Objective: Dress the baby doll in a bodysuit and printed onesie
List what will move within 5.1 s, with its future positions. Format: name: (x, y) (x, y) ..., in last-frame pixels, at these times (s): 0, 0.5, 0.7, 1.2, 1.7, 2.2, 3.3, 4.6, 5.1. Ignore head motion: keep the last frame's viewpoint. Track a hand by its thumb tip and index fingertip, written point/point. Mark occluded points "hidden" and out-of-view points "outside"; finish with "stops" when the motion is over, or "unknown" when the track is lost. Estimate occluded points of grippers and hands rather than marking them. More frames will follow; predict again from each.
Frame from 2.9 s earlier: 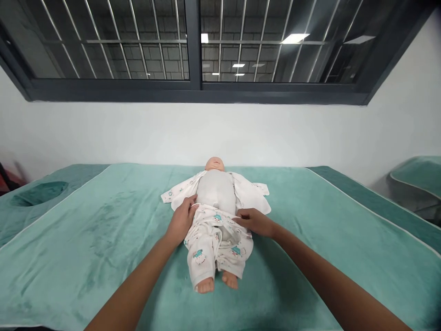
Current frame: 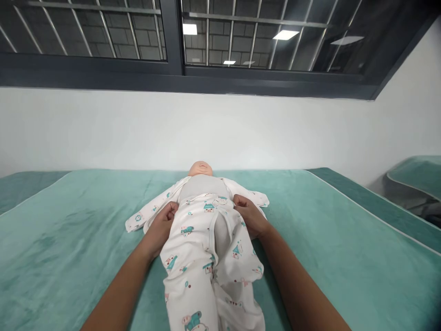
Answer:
baby doll: (202, 185) (201, 184) (201, 184) (201, 183) (200, 181) (200, 181) (200, 181) (200, 181) (195, 169)
white printed baby pants: (210, 257) (209, 254) (207, 254) (210, 251) (210, 248) (205, 247) (208, 235) (207, 240) (206, 235)
right hand: (231, 210)/(241, 210) (227, 214)/(232, 223) (226, 218)/(232, 223) (229, 200)/(235, 210) (233, 189)/(237, 202) (220, 192)/(221, 194) (215, 179)/(217, 183) (222, 201)/(218, 197) (219, 202)/(214, 198)

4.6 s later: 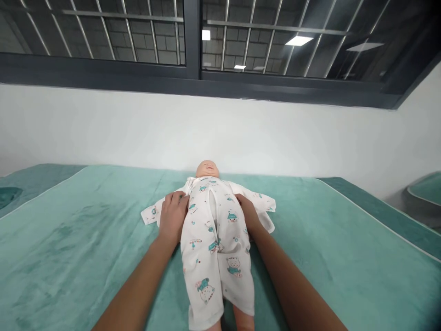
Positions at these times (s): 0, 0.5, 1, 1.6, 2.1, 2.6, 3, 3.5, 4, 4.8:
left hand: (188, 207)/(191, 200) (199, 206)/(202, 204) (198, 207)/(198, 205) (205, 206)/(205, 204) (199, 205)/(200, 202) (190, 200)/(199, 199) (192, 200)/(198, 201) (187, 191)/(188, 189) (190, 182)/(190, 184) outside/(192, 324)

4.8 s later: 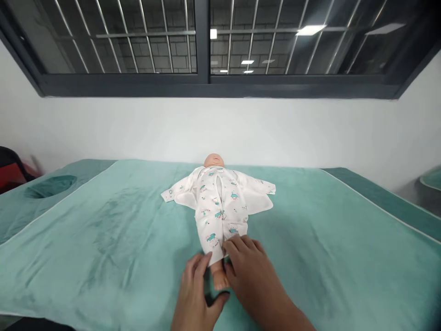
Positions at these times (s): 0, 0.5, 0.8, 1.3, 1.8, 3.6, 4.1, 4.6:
white printed baby pants: (220, 211) (219, 215) (219, 217) (222, 210) (223, 222) (218, 222) (217, 219) (220, 223)
left hand: (212, 284)/(209, 254) (202, 277)/(202, 271) (201, 289)/(197, 286) (236, 272)/(239, 248) (238, 283)/(249, 288) unknown
right hand: (230, 257)/(223, 256) (218, 283)/(214, 291) (228, 303)/(215, 305) (246, 258)/(241, 258) (265, 291)/(259, 293) (233, 212)/(226, 214) (229, 202)/(227, 197) (230, 217)/(227, 210)

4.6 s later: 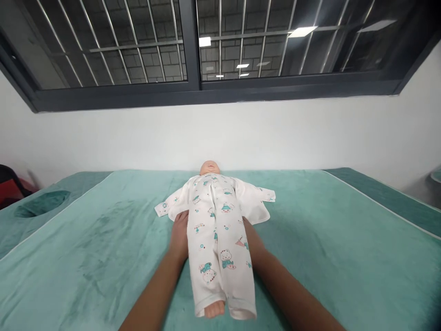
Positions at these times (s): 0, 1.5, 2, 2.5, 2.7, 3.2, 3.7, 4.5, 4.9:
white printed baby pants: (217, 237) (220, 250) stops
white printed long-sleeve baby top: (243, 195) (208, 197) (212, 202) (213, 204) stops
left hand: (198, 223)/(203, 216) (174, 201)/(175, 208) (199, 173)/(200, 177) (205, 171)/(207, 175) (210, 173)/(211, 176) (208, 172)/(209, 175) (211, 173)/(209, 174) (209, 176)/(209, 172) (207, 178)/(210, 175)
right hand: (226, 232)/(223, 223) (215, 204)/(218, 210) (213, 175)/(217, 179) (215, 169)/(214, 173) (213, 171)/(213, 175) (212, 172)/(211, 174) (210, 174)/(211, 175) (209, 179)/(209, 174) (211, 177)/(214, 179)

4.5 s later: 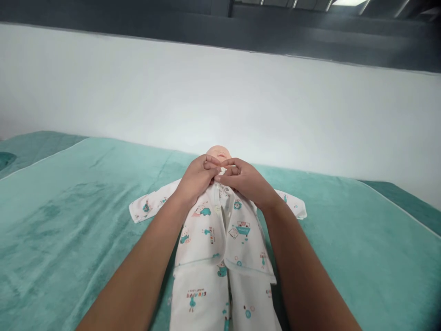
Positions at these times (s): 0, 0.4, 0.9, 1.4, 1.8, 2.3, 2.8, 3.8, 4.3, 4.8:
left hand: (221, 172)/(222, 165) (217, 173)/(222, 169) (216, 195)/(215, 195) (221, 188)/(221, 192) (221, 187)/(221, 191) (221, 195)/(217, 185) (216, 196)/(216, 189) (215, 193)/(214, 185) (210, 198)/(219, 200) (223, 222)/(220, 219)
right hand: (221, 178)/(221, 169) (224, 174)/(228, 177) (224, 195)/(228, 203) (228, 189)/(228, 192) (228, 192)/(225, 192) (217, 201)/(221, 191) (217, 203)/(222, 191) (223, 195)/(222, 191) (215, 217)/(232, 226) (232, 215)/(235, 226)

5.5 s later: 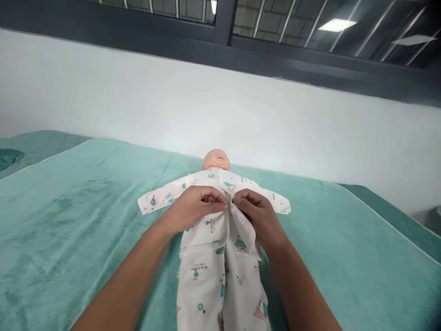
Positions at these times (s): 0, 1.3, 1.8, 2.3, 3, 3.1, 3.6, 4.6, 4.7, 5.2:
left hand: (226, 204)/(226, 208) (224, 203)/(219, 205) (216, 209)/(220, 206) (218, 205)/(221, 203) (188, 192)/(197, 180) (174, 198)/(185, 180) (152, 200)/(158, 186) (160, 243)/(169, 226) (168, 269)/(180, 257) outside
right hand: (233, 198)/(234, 206) (224, 212)/(227, 205) (225, 215)/(229, 207) (224, 211)/(226, 206) (246, 219)/(245, 242) (253, 239)/(253, 268) (281, 202)/(285, 203) (253, 281)/(264, 284) (257, 301)/(270, 307) outside

